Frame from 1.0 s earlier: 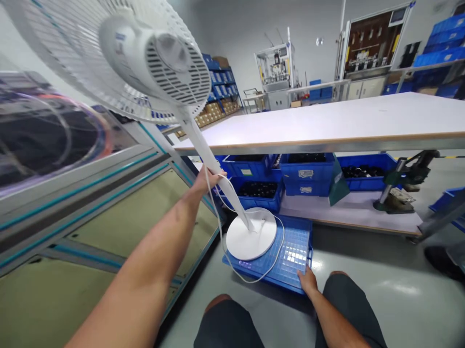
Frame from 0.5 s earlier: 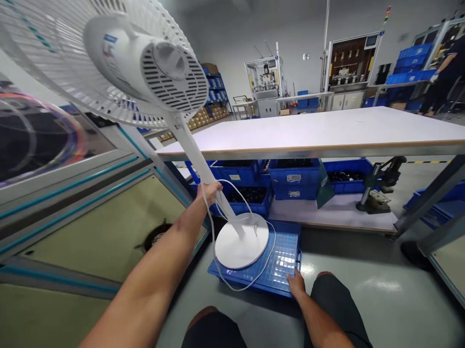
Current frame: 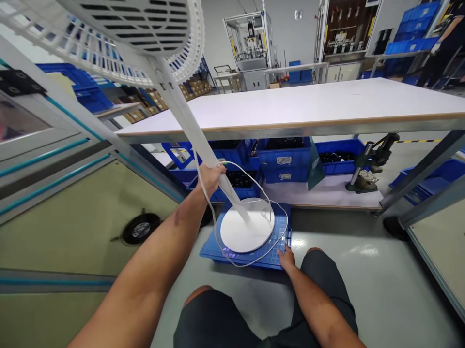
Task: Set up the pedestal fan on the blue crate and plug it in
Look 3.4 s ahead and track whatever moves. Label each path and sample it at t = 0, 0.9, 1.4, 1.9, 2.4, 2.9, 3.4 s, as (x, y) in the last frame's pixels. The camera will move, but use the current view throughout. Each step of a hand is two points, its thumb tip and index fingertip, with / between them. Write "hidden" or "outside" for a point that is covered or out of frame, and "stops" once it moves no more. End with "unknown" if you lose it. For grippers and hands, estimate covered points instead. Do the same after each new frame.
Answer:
white pedestal fan: (190, 128) (184, 130) (168, 137) (151, 143) stops
left hand: (225, 167)/(220, 165) (222, 179)/(218, 176) unknown

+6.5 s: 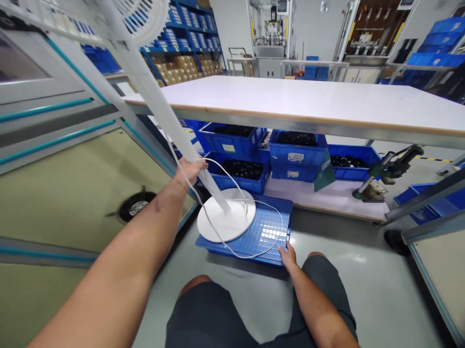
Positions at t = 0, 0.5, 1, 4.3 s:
white pedestal fan: (164, 112) (159, 111) (153, 124) (170, 121)
blue lidded crate: (248, 230) hidden hidden (234, 224)
white power cord with plug: (241, 257) (243, 253) (249, 229) (243, 216)
left hand: (209, 163)/(201, 159) (209, 164)/(202, 159) (209, 163)/(197, 159) (213, 155)/(204, 150)

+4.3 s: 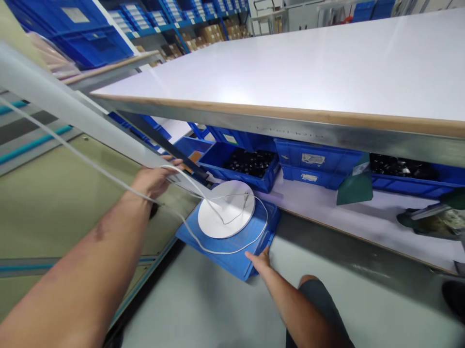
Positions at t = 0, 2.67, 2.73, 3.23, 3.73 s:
white pedestal fan: (98, 126) (130, 137) (126, 133) (104, 119) hidden
white power cord with plug: (222, 252) (228, 248) (229, 248) (240, 252) (260, 265)
left hand: (184, 167)/(174, 158) (195, 180)/(193, 176) (195, 180)/(193, 176) (198, 176)/(193, 176) unknown
right hand: (248, 252)/(267, 245) (249, 183)/(253, 176) (251, 190)/(255, 183) (249, 214)/(257, 199) (277, 207)/(274, 205)

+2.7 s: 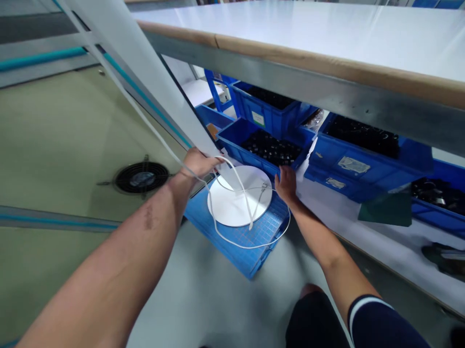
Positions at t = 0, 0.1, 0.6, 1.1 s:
white pedestal fan: (160, 87) (157, 80) (133, 52) hidden
blue lidded crate: (240, 227) (239, 226) (243, 228) (251, 233)
white power cord with plug: (247, 246) (248, 247) (257, 253) (270, 267)
right hand: (276, 175)/(280, 168) (276, 184)/(280, 176) (266, 209)/(276, 194) (297, 208)/(294, 205)

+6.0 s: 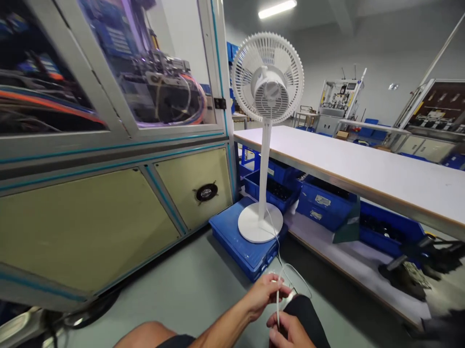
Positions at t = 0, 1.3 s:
white power cord with plug: (278, 295) (251, 299)
left hand: (288, 282)/(284, 285) (237, 254)/(237, 254)
right hand: (263, 347)/(265, 339) (294, 340)/(292, 339)

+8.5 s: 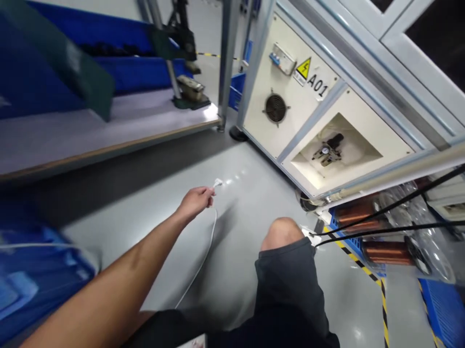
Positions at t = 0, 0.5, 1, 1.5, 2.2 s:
white power cord with plug: (214, 222) (204, 230) (223, 227) (238, 217) (235, 221)
left hand: (216, 191)/(215, 198) (197, 199)/(199, 207) (227, 207)/(225, 214) (229, 205)/(217, 213) (254, 200)/(249, 205)

